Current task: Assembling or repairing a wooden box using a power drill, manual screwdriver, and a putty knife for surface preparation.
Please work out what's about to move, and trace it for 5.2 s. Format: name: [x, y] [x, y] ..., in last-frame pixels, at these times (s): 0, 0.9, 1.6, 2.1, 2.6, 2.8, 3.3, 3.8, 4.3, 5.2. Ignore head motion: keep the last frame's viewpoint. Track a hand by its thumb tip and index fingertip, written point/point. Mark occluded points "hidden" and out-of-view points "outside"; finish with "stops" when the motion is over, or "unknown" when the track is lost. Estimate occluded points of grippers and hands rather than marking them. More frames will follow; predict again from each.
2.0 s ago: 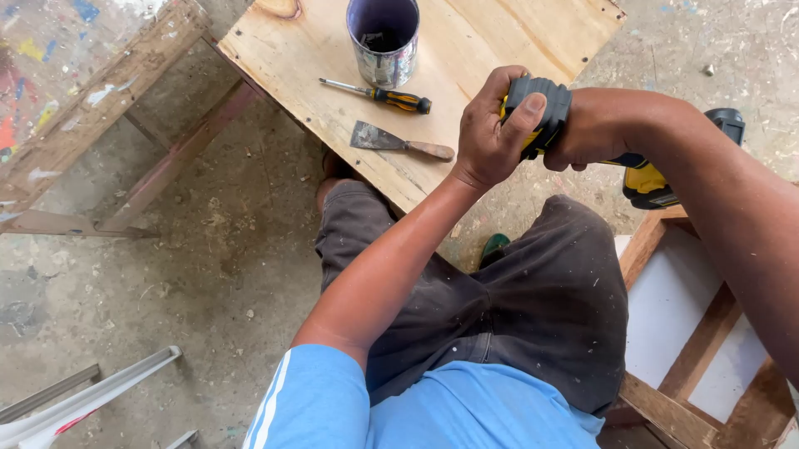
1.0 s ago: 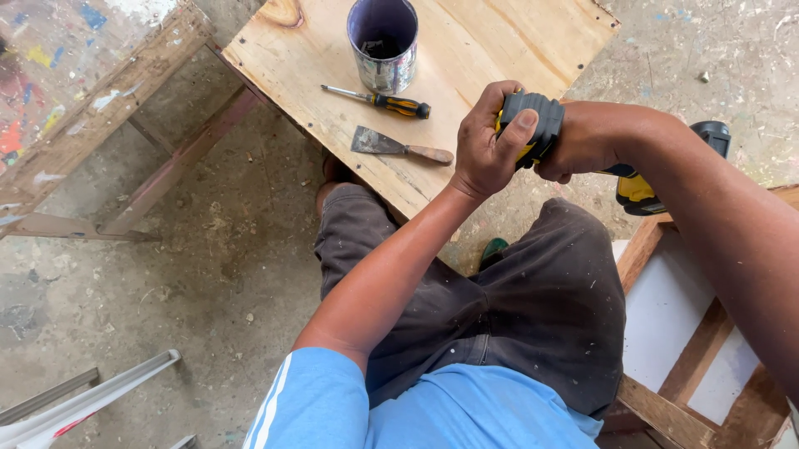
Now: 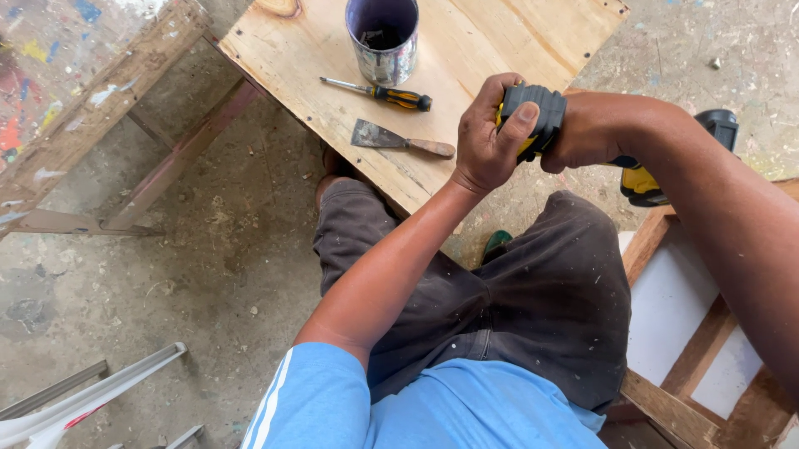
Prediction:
left hand: [527, 106]/[526, 95] [523, 106]/[522, 95] [520, 107]/[515, 96] [530, 101]/[524, 94] [521, 93]/[516, 80] [518, 99]/[517, 87] [517, 98]/[517, 89] [518, 96]/[521, 89] [521, 93]/[521, 81] [524, 88]/[521, 80]
right hand: [555, 169]/[566, 151] [551, 169]/[556, 165] [550, 165]/[553, 155] [530, 170]/[541, 121] [516, 166]/[532, 110] [522, 171]/[521, 141] [529, 162]/[530, 147] [523, 160]/[533, 152] [527, 156]/[538, 154] [543, 161]/[537, 156]

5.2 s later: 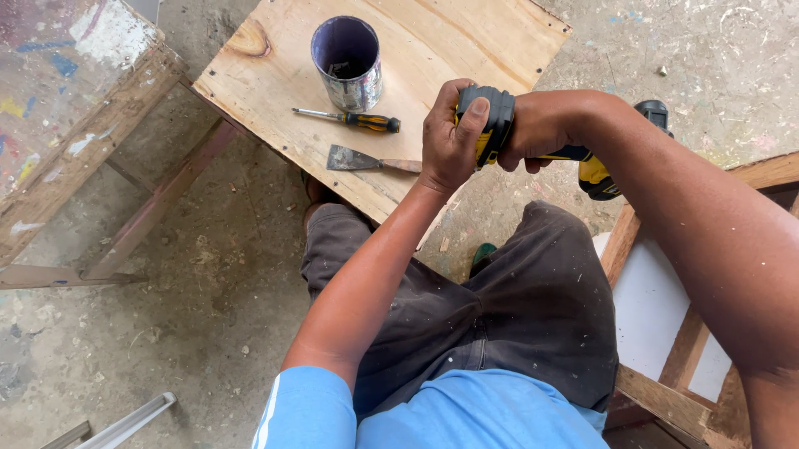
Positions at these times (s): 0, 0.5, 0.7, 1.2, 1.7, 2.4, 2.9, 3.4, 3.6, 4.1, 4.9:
yellow and black cordless drill with silver collar: [494, 125] [506, 140] [508, 137] [505, 130] [503, 126] [515, 112] [549, 79] [503, 61] [470, 62] [433, 49] [451, 57]
putty knife with wooden handle: [375, 162] [375, 162] [375, 162] [375, 162] [375, 162] [375, 162] [375, 162] [375, 162] [375, 162] [378, 158] [491, 180]
left hand: [479, 101]/[478, 96] [494, 126]/[491, 110] [494, 121]/[492, 108] [490, 113]/[488, 103] [489, 110]/[485, 100] [435, 166]/[441, 155] [459, 181]/[449, 178] [426, 115]/[429, 108] [402, 118]/[410, 105] [377, 172]/[381, 154] [398, 177]/[365, 166]
right hand: [507, 168]/[502, 164] [502, 181]/[510, 173] [500, 181]/[507, 170] [511, 177]/[508, 174] [512, 173]/[509, 172] [524, 159]/[519, 148] [540, 121]/[538, 104] [495, 93]/[507, 31] [471, 91]/[475, 27] [446, 78]/[436, 21] [460, 160]/[466, 168]

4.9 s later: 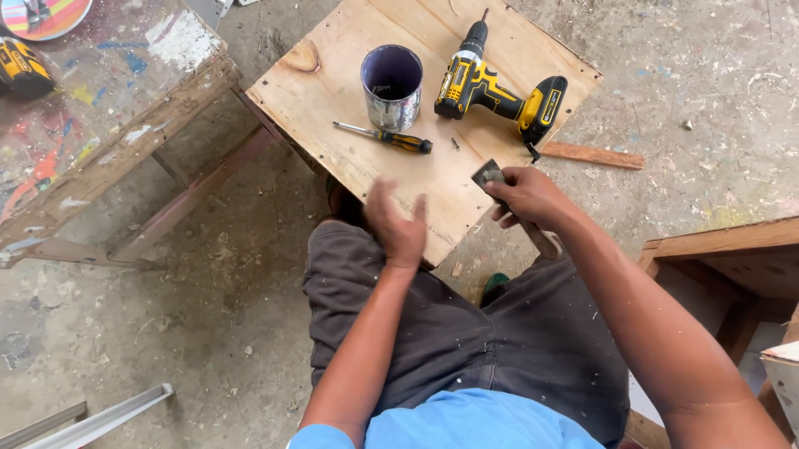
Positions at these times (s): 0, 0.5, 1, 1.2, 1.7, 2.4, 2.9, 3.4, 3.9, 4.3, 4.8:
putty knife with wooden handle: [514, 207] [515, 228] [510, 227] [484, 200] [512, 233] [506, 233] [485, 210] [529, 208] [516, 233] [513, 234] [549, 172]
left hand: [424, 196]/[394, 182] [407, 202]/[396, 212] [411, 199]/[398, 208] [412, 206]/[399, 213] [412, 210]/[399, 217] [408, 204]/[396, 212] [409, 203]/[396, 211] [407, 207]/[394, 213] stops
right hand: [486, 186]/[490, 194] [490, 210]/[496, 212] [491, 211]/[493, 224] [491, 209]/[490, 200] [492, 213]/[494, 221] [482, 201]/[485, 209] [507, 219]/[507, 216] [508, 215]/[501, 214] [491, 212]/[495, 221] [496, 209]/[498, 220] [502, 200]/[490, 199]

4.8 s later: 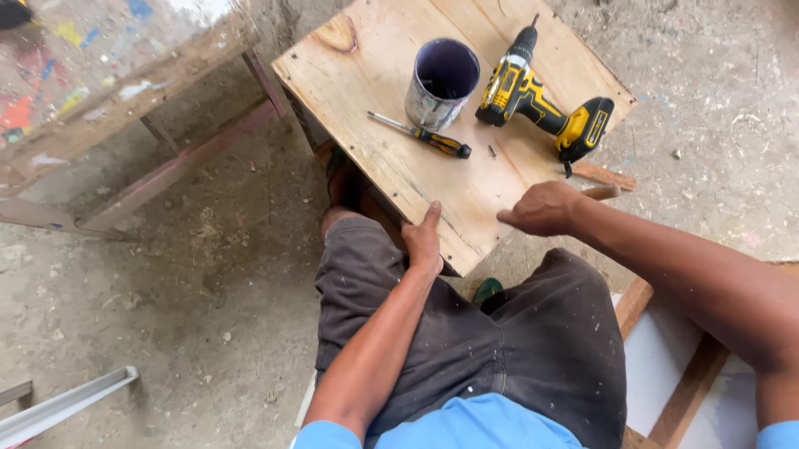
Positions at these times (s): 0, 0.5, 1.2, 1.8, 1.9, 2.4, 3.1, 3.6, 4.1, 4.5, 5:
putty knife with wooden handle: [587, 196] [530, 251] [517, 226] [550, 246] [546, 251] [541, 251] [552, 249] [550, 253] [550, 256] [542, 258] [598, 200]
right hand: [530, 216]/[517, 214] [514, 224]/[510, 227] [527, 237]/[526, 224] [530, 246]/[529, 239] [525, 245]/[525, 241] [518, 223]/[517, 236] [518, 223]/[523, 229] [510, 229]/[521, 229] [535, 213]/[538, 220] [520, 223]/[524, 231] [528, 218]/[516, 213]

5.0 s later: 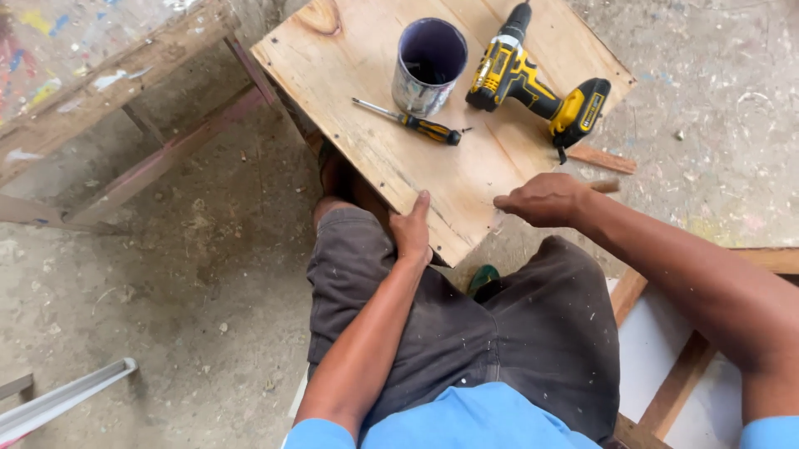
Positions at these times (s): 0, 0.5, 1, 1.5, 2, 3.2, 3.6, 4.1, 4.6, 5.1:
yellow and black cordless drill with silver collar: [523, 84] [523, 84] [523, 84] [523, 84] [523, 84] [523, 84] [523, 84] [523, 84] [523, 84] [503, 76]
putty knife with wooden handle: [589, 188] [521, 239] [551, 249] [540, 248] [501, 257] [509, 202] [533, 226] [596, 220] [502, 149] [506, 149]
left hand: [421, 200]/[403, 203] [419, 194]/[400, 199] [419, 192]/[400, 197] [418, 198]/[398, 201] [421, 194]/[400, 198] [421, 192]/[402, 196] [418, 196]/[399, 200] [408, 187]/[391, 196] [454, 163]/[453, 159] [461, 140]/[468, 134]
right hand: [518, 208]/[505, 202] [511, 239]/[505, 226] [521, 211]/[524, 210] [508, 214]/[517, 217] [500, 213]/[489, 229] [503, 208]/[512, 205] [501, 210]/[507, 206] [597, 176]/[588, 182] [486, 174]/[498, 137] [506, 105]/[519, 54]

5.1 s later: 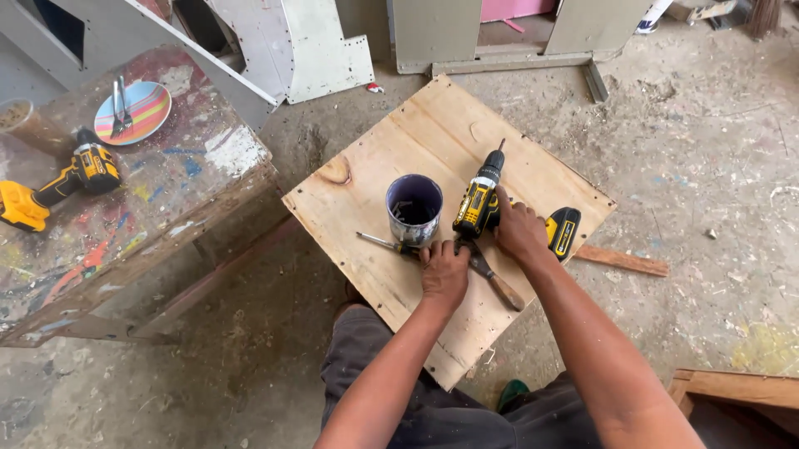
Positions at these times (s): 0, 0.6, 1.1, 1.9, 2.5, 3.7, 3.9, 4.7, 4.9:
yellow and black cordless drill with silver collar: [487, 207] [672, 318] [554, 402] outside outside [539, 314] [550, 313] [535, 311] [535, 318]
small dark screw: hidden hidden [453, 297] [480, 355] [493, 338] hidden hidden hidden hidden
left hand: [458, 260]/[464, 254] [435, 254]/[448, 237] [442, 290]/[441, 286] [476, 339]/[474, 336] [489, 347]/[488, 342] [520, 291]/[527, 285] [538, 288]/[540, 282] [518, 285]/[526, 282] [521, 294]/[526, 289]
right hand: [494, 229]/[501, 187] [643, 319]/[642, 301] [523, 420]/[527, 404] outside/[541, 432] outside/[560, 418] [554, 351]/[574, 336] [541, 347]/[556, 338] [547, 338]/[555, 336] [545, 344]/[558, 344]

